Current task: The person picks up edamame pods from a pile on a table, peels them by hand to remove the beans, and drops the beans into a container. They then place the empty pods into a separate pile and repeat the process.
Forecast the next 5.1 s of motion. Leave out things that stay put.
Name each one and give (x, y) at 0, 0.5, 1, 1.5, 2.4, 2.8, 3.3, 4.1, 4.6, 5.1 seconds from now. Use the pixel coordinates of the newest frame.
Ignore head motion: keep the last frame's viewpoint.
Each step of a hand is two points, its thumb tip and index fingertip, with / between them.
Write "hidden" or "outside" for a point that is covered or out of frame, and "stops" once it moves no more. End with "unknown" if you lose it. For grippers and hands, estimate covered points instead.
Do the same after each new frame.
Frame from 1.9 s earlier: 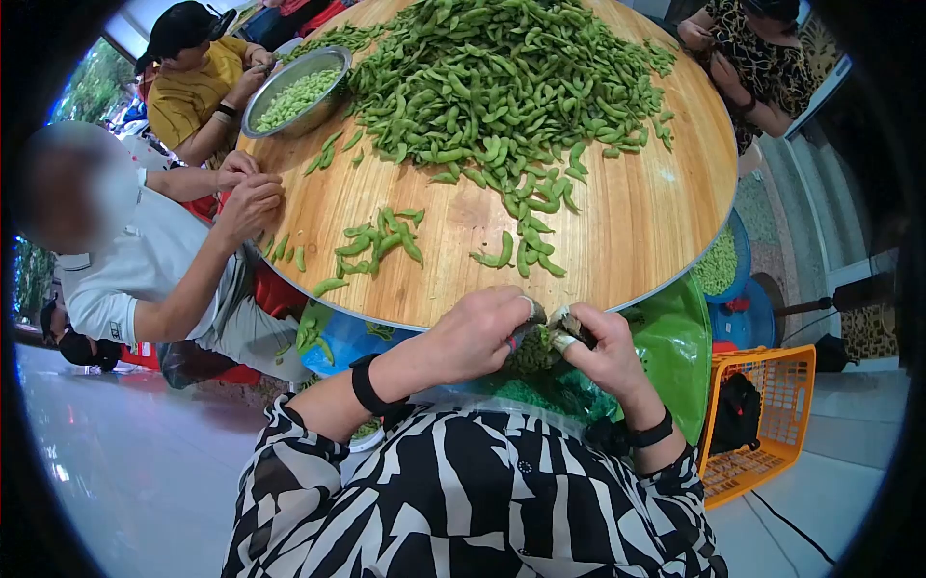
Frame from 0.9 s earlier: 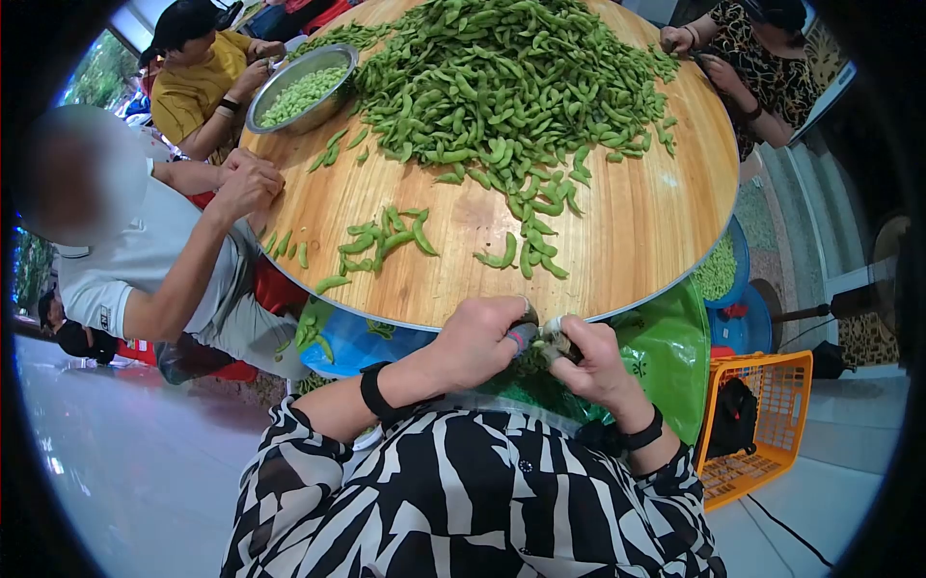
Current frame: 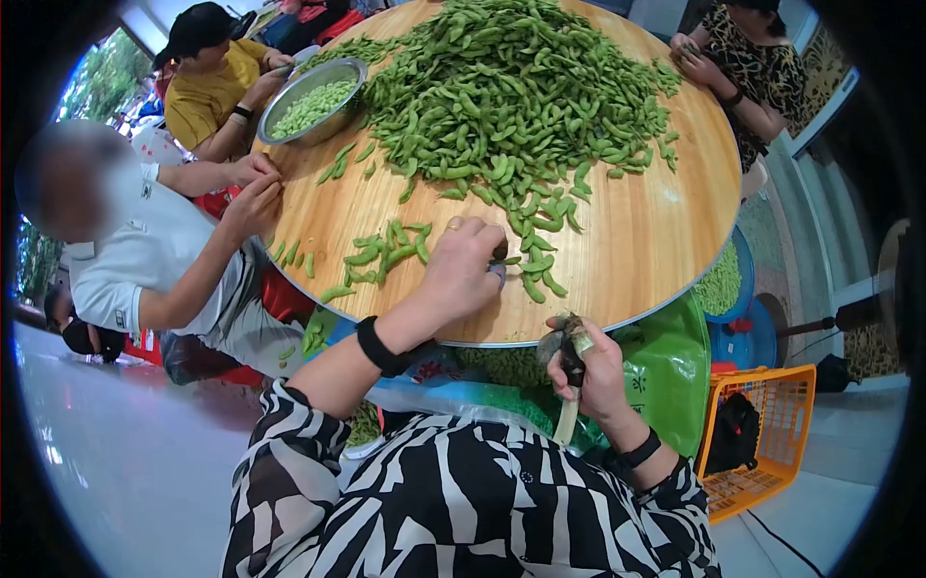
small peeling knife with pale handle: (572, 376) (572, 369) (574, 366) (568, 371) (572, 349) (573, 366) stops
green edamame pod: (508, 262) (553, 300) (550, 306) (538, 310) (552, 349) (430, 245) (431, 255) (432, 270) stops
green edamame pod: (486, 253) (486, 253) (486, 253) (486, 253) (486, 253) (486, 253) (485, 259) (544, 293) (540, 297) (544, 302)
left hand: (494, 266)/(495, 247) (541, 309)/(548, 293) (529, 306)/(544, 289) (531, 325)/(538, 300) (538, 343)/(541, 356) (452, 280)/(457, 269) (473, 261)/(485, 247) (528, 297)/(528, 269) (523, 302)/(523, 273) (531, 306)/(531, 281)
right hand: (579, 332)/(552, 320) (576, 325)/(552, 292) (569, 321)/(549, 290) (560, 324)/(536, 298) (556, 359)/(568, 343) (559, 373)/(564, 359) (563, 351)/(549, 335) (561, 321)/(539, 290) (556, 321)/(536, 291) (561, 332)/(546, 301)

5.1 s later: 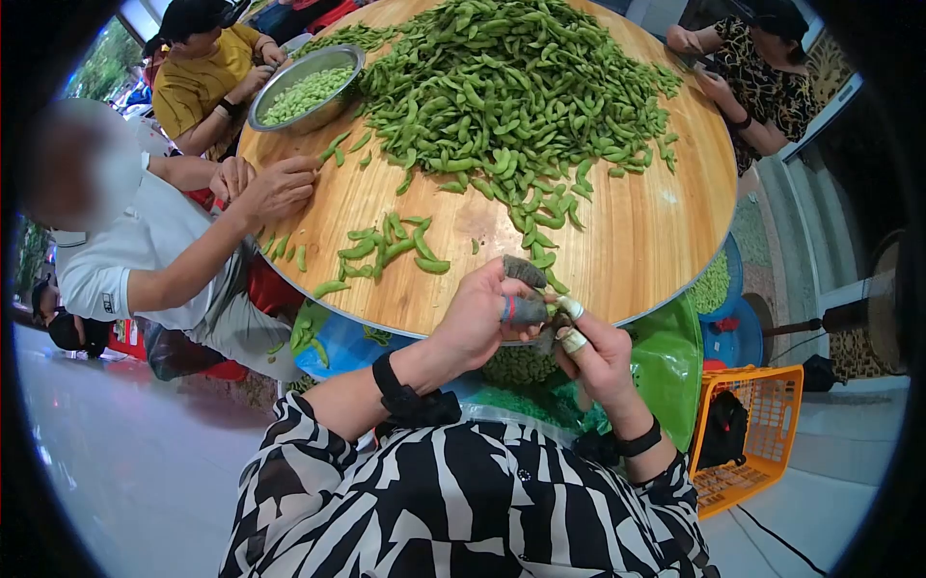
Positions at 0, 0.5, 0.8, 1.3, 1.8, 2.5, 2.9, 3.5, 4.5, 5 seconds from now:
small peeling knife with pale handle: (572, 361) (577, 373) (577, 370) (579, 361) (577, 351) (581, 356) (592, 368) (590, 354) (567, 364) (578, 364)
green edamame pod: (550, 301) (556, 309) (557, 309) (564, 318) (567, 322) hidden hidden hidden hidden hidden
bunch of empty edamame pods: (379, 247) (379, 247) (379, 247) (379, 247) (379, 247) (301, 312) hidden hidden hidden hidden
green edamame pod: hidden hidden hidden hidden hidden (541, 263) (541, 263) (531, 263) (544, 296) (553, 311)
left hand: (537, 304)/(536, 279) (536, 315)/(547, 291) (545, 298)/(552, 279) (538, 326)/(557, 303) (537, 359)/(555, 344) (307, 277)/(308, 267) (432, 281)/(445, 263) (525, 271)/(524, 257) (523, 289)/(540, 304) (530, 331)/(535, 313)
right hand: (566, 331)/(552, 299) (568, 322)/(549, 316) (570, 322)/(554, 311) (570, 328)/(564, 317) (567, 337)/(566, 330) (577, 365)/(566, 354) (595, 341)/(567, 329) (596, 313)/(570, 293) (562, 318)/(537, 295) (579, 322)/(552, 336)

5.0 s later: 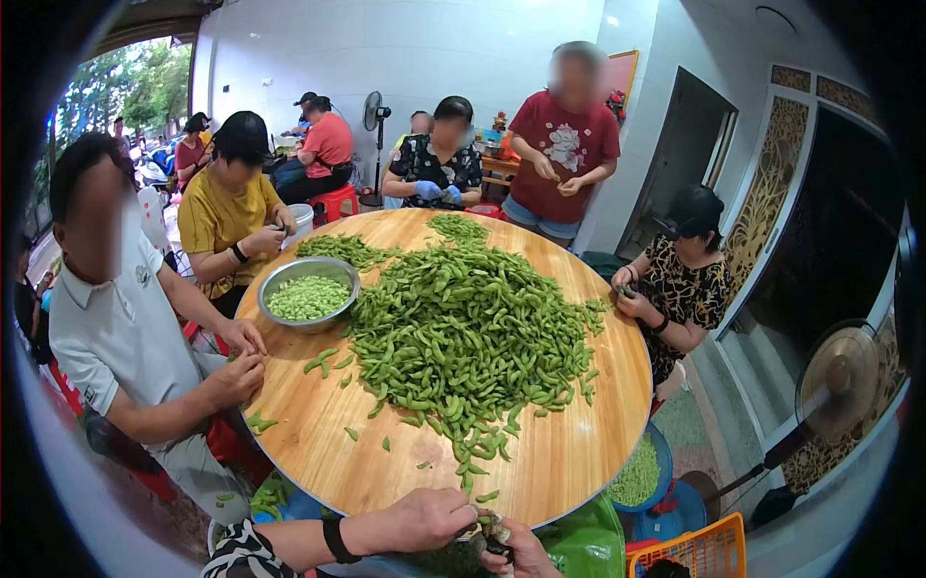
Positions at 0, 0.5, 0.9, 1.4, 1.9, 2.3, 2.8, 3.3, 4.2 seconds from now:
small peeling knife with pale handle: (501, 551) (498, 551) (503, 554) (503, 530) (504, 539) (503, 550) (501, 549) (504, 555) (520, 561)
left hand: (465, 529)/(469, 518) (477, 509)/(471, 507) (466, 504)/(482, 511) (467, 527)/(477, 523) (466, 521)/(473, 516) (480, 519)/(482, 512) (474, 528)/(477, 519) (471, 543)/(475, 535) (461, 516)/(472, 508)
right hand: (501, 524)/(481, 533) (494, 523)/(476, 506) (494, 525)/(480, 509) (488, 535)/(497, 523) (495, 541)/(497, 534) (491, 531)/(487, 531) (492, 531)/(484, 527) (491, 537)/(487, 536) (521, 535)/(504, 528)

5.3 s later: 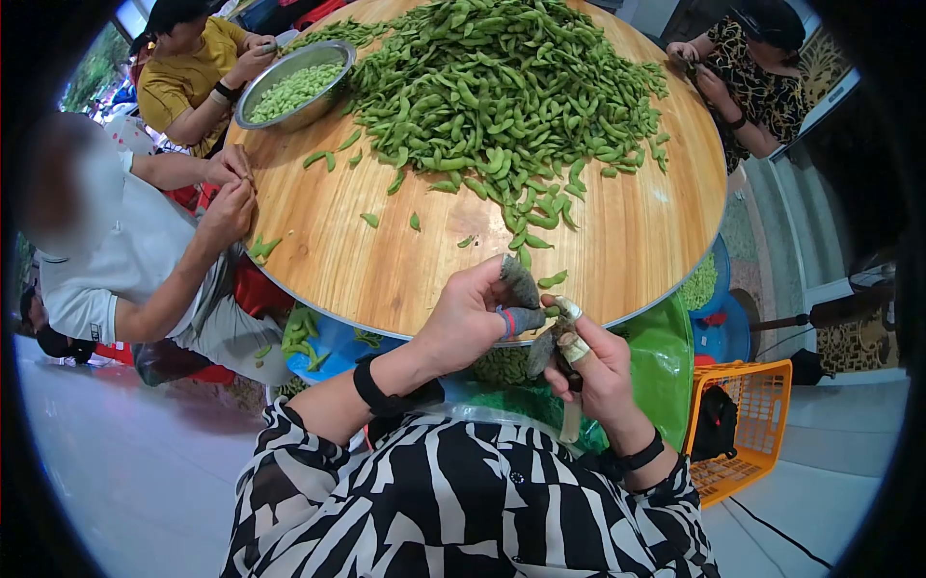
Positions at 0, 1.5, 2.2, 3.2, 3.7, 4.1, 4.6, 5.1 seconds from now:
small peeling knife with pale handle: (572, 380) (589, 374) (585, 347) (564, 354) (577, 368) (570, 358) (575, 365) (592, 358)
green edamame pod: (548, 311) (568, 298) (555, 345) (535, 345) (549, 364) (554, 362) hidden hidden
left hand: (539, 321)/(534, 295) (549, 292)/(557, 287) (538, 349)/(555, 345) (517, 351)/(525, 330) (529, 376)/(534, 350) (528, 375)/(533, 347) (478, 278)/(492, 262) (279, 306)/(282, 292)
right hand: (566, 338)/(544, 303) (581, 323)/(552, 282) (572, 349)/(577, 339) (549, 365)/(559, 355) (556, 376)/(557, 369) (557, 371)/(567, 360) (561, 374)/(571, 370) (581, 367)/(573, 353)

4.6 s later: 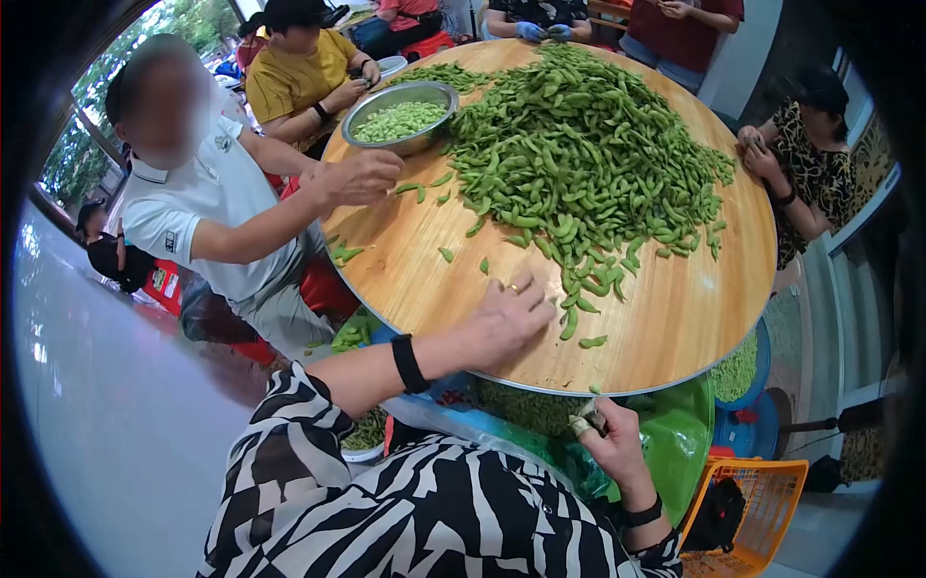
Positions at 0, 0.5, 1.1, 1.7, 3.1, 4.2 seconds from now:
small peeling knife with pale handle: (595, 419) (611, 416) (606, 434) (598, 405) (604, 419) (593, 422)
green edamame pod: (569, 324) (569, 324) (574, 322) (594, 345) (590, 366) (584, 365)
left hand: (527, 325)/(543, 313) (347, 304)/(353, 294) (564, 329)/(574, 319) (583, 347)/(593, 342) (590, 372)/(599, 364) (571, 367)/(587, 362)
right hand: (580, 425)/(590, 423) (599, 423)/(596, 409) (618, 395)/(602, 393) (611, 367)/(600, 338) (602, 387)/(597, 378) (597, 385)/(583, 354)

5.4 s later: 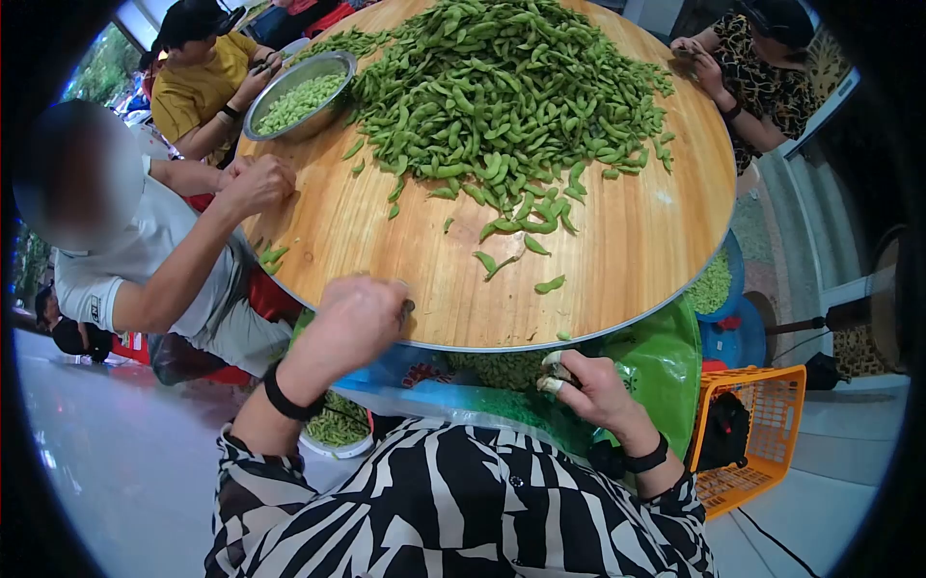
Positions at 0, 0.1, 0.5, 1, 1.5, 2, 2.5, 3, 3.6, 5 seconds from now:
small peeling knife with pale handle: (561, 376) (557, 370) (594, 369) (598, 365) (590, 361) (585, 380) (561, 374) (561, 369) (579, 362) (580, 376)
green edamame pod: (391, 311) (407, 299) (380, 310) stops
green edamame pod: (550, 285) (550, 285) (550, 285) (570, 304) (570, 307) (571, 311) (542, 305) (541, 309) (555, 338) (550, 346)
left hand: (402, 312)/(405, 297) (411, 303)/(415, 287) (547, 290)/(546, 278) (550, 302)/(557, 285) (557, 306)/(559, 292) (556, 322)/(561, 310) (542, 312)/(538, 286) (536, 312)/(532, 288) (543, 327)/(548, 312) (548, 346)/(559, 323)
right hand: (548, 383)/(552, 365) (546, 379)/(545, 361) (598, 343)/(577, 315) (607, 326)/(593, 300) (577, 362)/(571, 341) (592, 335)/(567, 311) (564, 331)/(544, 299) (560, 329)/(544, 298) (567, 342)/(557, 331) (570, 347)/(563, 339)

